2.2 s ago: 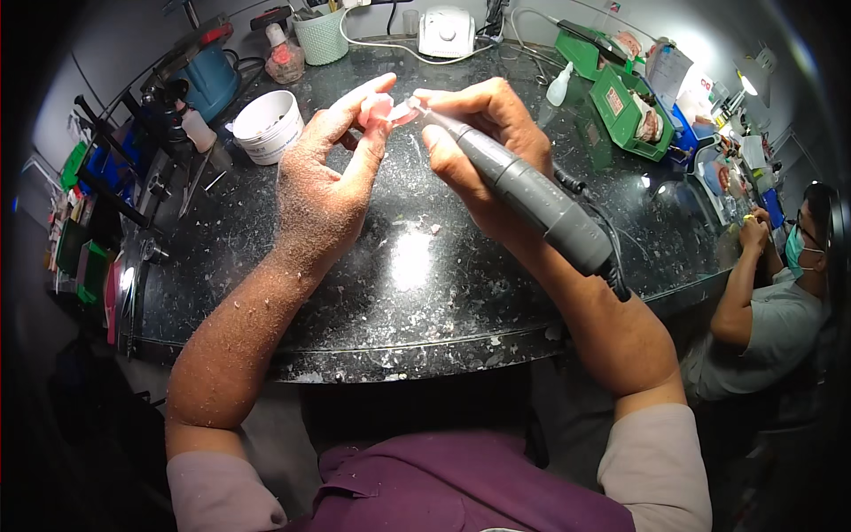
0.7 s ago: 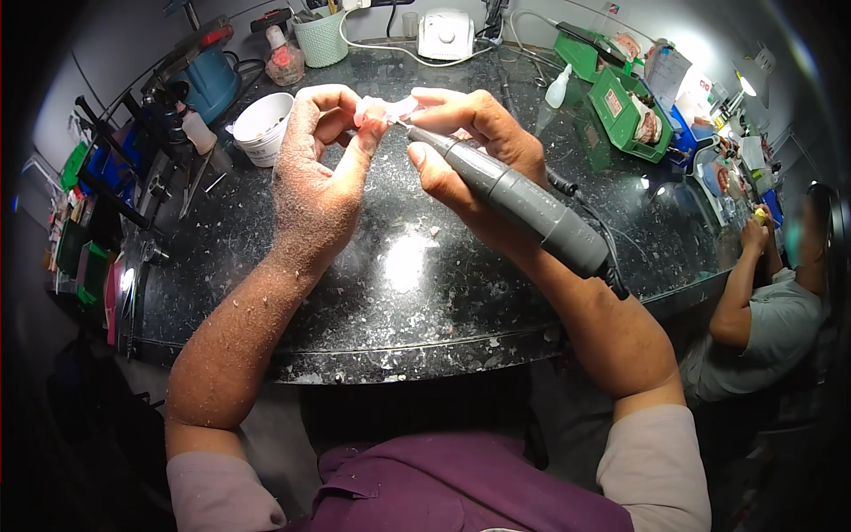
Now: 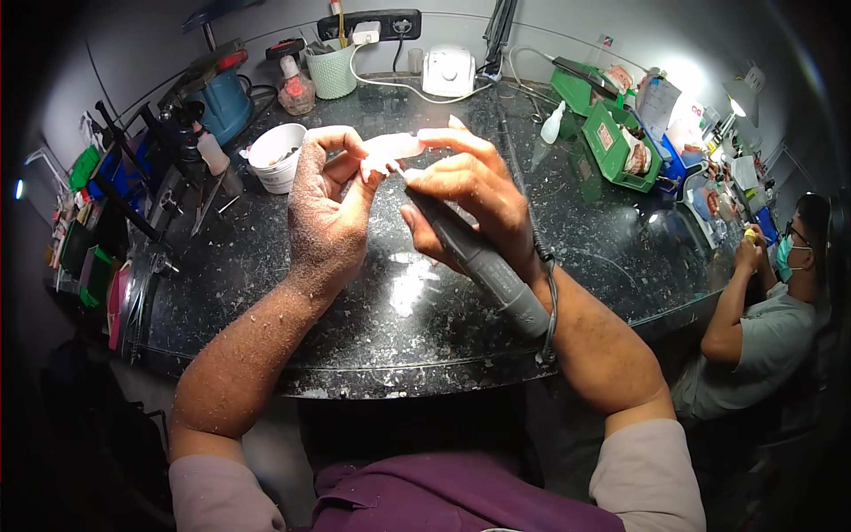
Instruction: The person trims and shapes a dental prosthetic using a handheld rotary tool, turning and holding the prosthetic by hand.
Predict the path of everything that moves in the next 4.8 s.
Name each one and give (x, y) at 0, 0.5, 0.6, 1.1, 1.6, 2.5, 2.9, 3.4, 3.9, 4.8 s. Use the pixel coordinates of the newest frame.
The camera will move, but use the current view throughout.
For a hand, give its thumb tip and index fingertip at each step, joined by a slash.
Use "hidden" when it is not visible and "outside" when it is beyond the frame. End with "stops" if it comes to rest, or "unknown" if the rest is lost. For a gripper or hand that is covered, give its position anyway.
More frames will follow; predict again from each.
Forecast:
pink dental prosthetic: (390, 149) (396, 154) (397, 155) (400, 157) (394, 157) (399, 142) (405, 148) (411, 156) (407, 151) (412, 148)
gray handheld rotary tool: (476, 255) (482, 257) (483, 258) (486, 262) (503, 275) (514, 265) (481, 250) (482, 256) (487, 249) (520, 196)
left hand: (380, 161)/(362, 141) (384, 169)/(370, 147) (384, 168)/(367, 146) (390, 168)/(373, 145) (382, 158)/(369, 144) (382, 158)/(381, 141) (389, 162)/(389, 146) (391, 169)/(394, 151) (394, 167)/(392, 151) (388, 160)/(382, 132)
right hand: (416, 207)/(419, 178) (418, 205)/(421, 182) (419, 204)/(423, 177) (413, 210)/(416, 182) (413, 240)/(442, 174) (442, 192)/(426, 165) (418, 200)/(424, 173) (412, 210)/(416, 182) (421, 202)/(423, 177) (428, 166)/(438, 135)

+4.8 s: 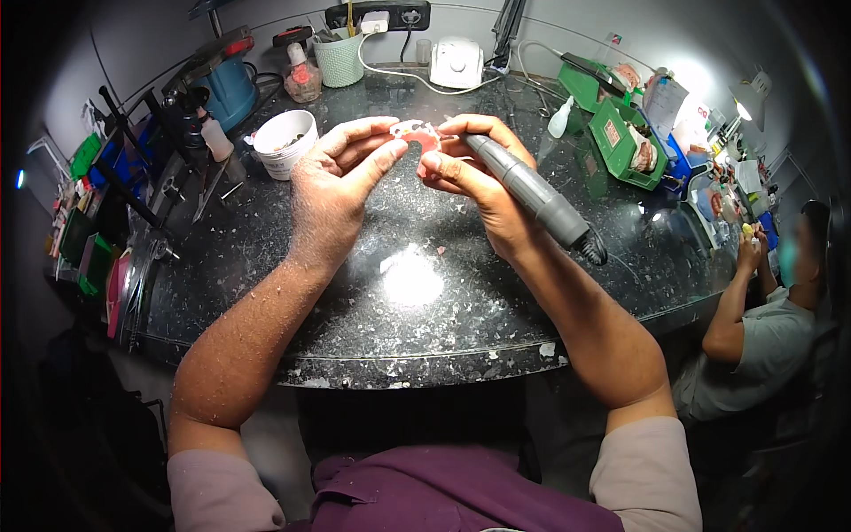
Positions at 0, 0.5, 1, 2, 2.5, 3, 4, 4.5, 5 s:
pink dental prosthetic: (419, 137) (417, 145) (414, 151) (407, 157) (409, 163) stops
gray handheld rotary tool: (527, 188) (517, 194) (492, 220) (565, 168) (527, 199) (530, 196) (523, 208) (520, 212) (517, 212)
left hand: (395, 148)/(389, 120) (386, 146)/(393, 132) (381, 148)/(391, 139) (399, 148)/(402, 113) (397, 151)/(405, 117) (399, 154)/(407, 120) (407, 160)/(415, 129) (404, 158)/(412, 133) (404, 157)/(408, 138)
right hand: (436, 155)/(446, 125) (423, 165)/(436, 136) (419, 174)/(433, 149) (497, 117)/(473, 108) (439, 167)/(444, 145) (441, 165)/(444, 147) (436, 169)/(445, 146) (425, 176)/(441, 149) (421, 187)/(432, 154)

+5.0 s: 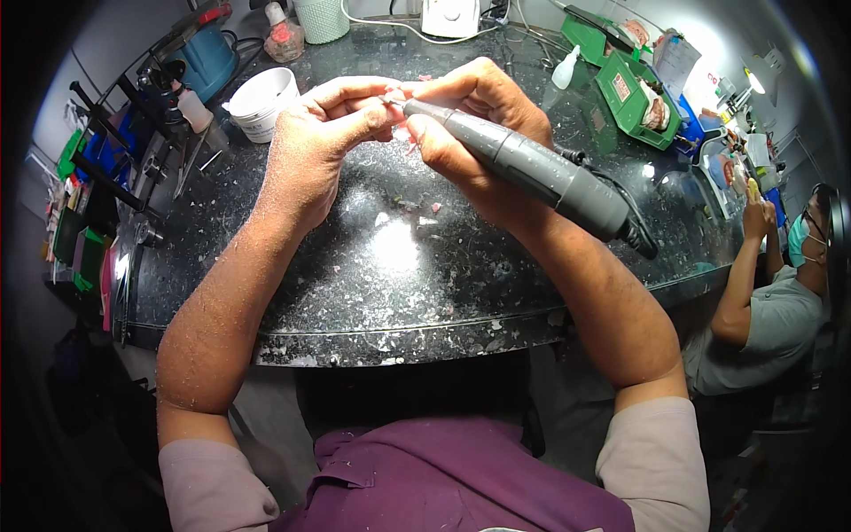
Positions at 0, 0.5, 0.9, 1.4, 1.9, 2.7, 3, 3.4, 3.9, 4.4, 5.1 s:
pink dental prosthetic: (396, 112) (386, 118) (406, 119) (412, 96) (413, 88) (387, 87) (388, 86) (399, 82) (398, 87) (402, 89) (394, 92)
gray handheld rotary tool: (523, 162) (541, 158) (535, 147) (546, 139) (527, 160) (513, 172) (517, 170) (530, 168) (510, 177) stops
left hand: (389, 104)/(395, 84) (392, 101)/(397, 78) (370, 80)/(412, 79) (387, 103)/(417, 88) (388, 93)/(407, 81) (345, 80)/(387, 80) (344, 76)/(391, 78) (379, 83)/(383, 72) (394, 107)/(387, 90) (393, 109)/(387, 92) (386, 110)/(384, 88)
right hand: (408, 134)/(421, 97) (439, 81)/(445, 57) (433, 97)/(438, 56) (448, 79)/(461, 43) (434, 99)/(464, 69) (425, 115)/(446, 86) (420, 116)/(439, 85) (428, 108)/(458, 71) (423, 117)/(434, 87) (422, 119)/(431, 89) (424, 116)/(439, 91)

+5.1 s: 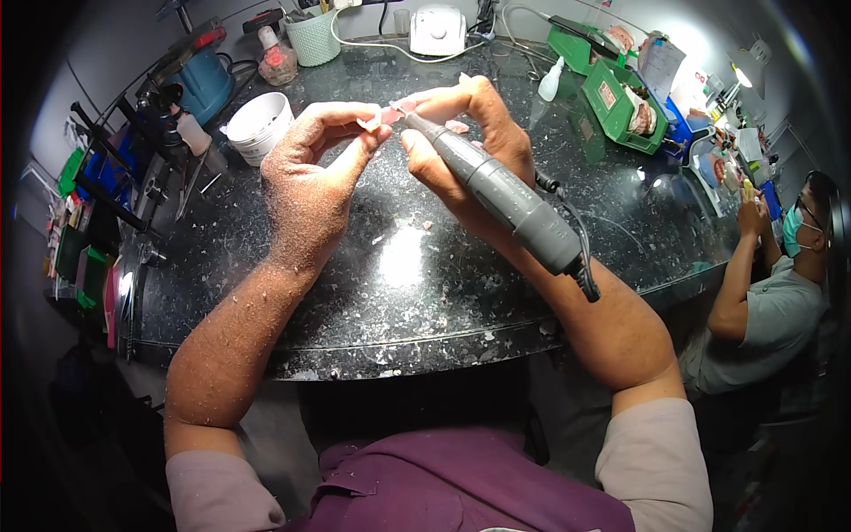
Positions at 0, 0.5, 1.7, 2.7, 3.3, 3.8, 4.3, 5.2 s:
pink dental prosthetic: (384, 116) (363, 123) (371, 132) (366, 123) (369, 131) (377, 125) (381, 135) (357, 110)
gray handheld rotary tool: (499, 190) (497, 193) (490, 204) (507, 194) (493, 207) (491, 199) (481, 217) (508, 190)
left hand: (378, 133)/(375, 113) (377, 125)/(367, 105) (375, 131)/(374, 113) (374, 130)/(371, 96) (380, 130)/(376, 109) (379, 138)/(375, 121) (390, 146)/(374, 126) (368, 116)/(360, 102)
right hand: (413, 138)/(427, 114) (399, 150)/(420, 119) (397, 162)/(402, 127) (391, 167)/(405, 132) (393, 165)/(402, 131) (398, 155)/(404, 126) (389, 151)/(409, 109) (408, 142)/(425, 108)

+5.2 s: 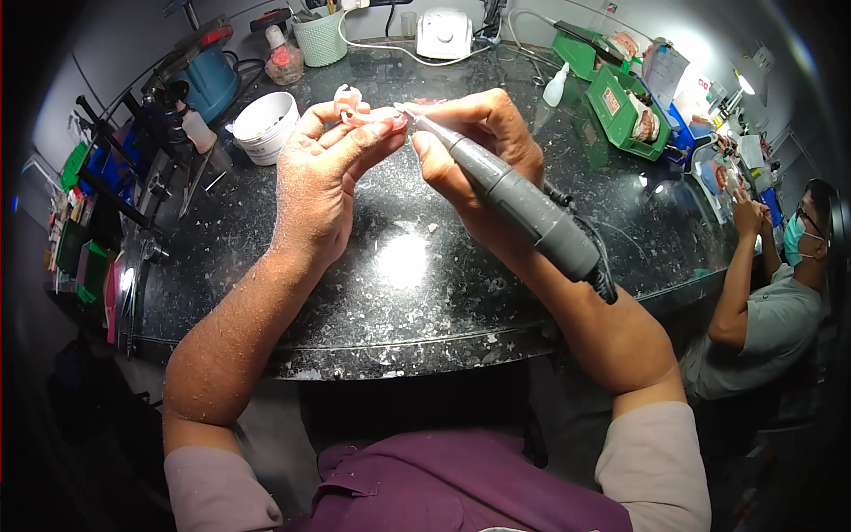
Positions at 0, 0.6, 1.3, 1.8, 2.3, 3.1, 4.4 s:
pink dental prosthetic: (363, 112) (368, 108) (379, 104) (391, 102) (396, 107) (389, 107) (385, 118)
left hand: (374, 118)/(366, 104) (375, 118)/(381, 97) (374, 119)/(387, 92) (364, 128)/(403, 119) (372, 134)/(405, 121) (369, 140)/(405, 121) (375, 145)/(404, 125)
right hand: (415, 145)/(432, 111) (411, 153)/(425, 118) (409, 160)/(420, 125) (415, 151)/(426, 119) (414, 163)/(421, 126) stops

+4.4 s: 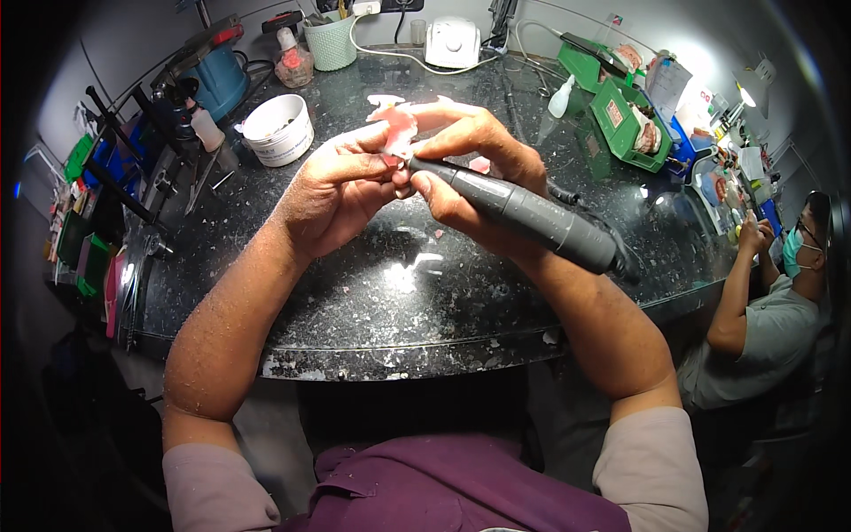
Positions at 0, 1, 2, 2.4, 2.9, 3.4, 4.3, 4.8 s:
pink dental prosthetic: (398, 125) (421, 119) (415, 107) (396, 97) (401, 100) (400, 99) (401, 99) (409, 109)
gray handheld rotary tool: (516, 209) (519, 188) (543, 174) (518, 205) stops
left hand: (387, 151)/(415, 132) (396, 139)/(399, 114) (376, 122)/(399, 120) (359, 115)/(385, 114) (366, 117)/(397, 118) (366, 121)/(396, 120) (361, 120)/(392, 119) (362, 120)/(395, 126)
right hand: (423, 172)/(431, 138) (438, 132)/(456, 88) (462, 109)/(475, 77) (432, 153)/(447, 116) (425, 155)/(440, 120) (425, 156)/(437, 123) (423, 164)/(430, 130) (425, 164)/(437, 131)

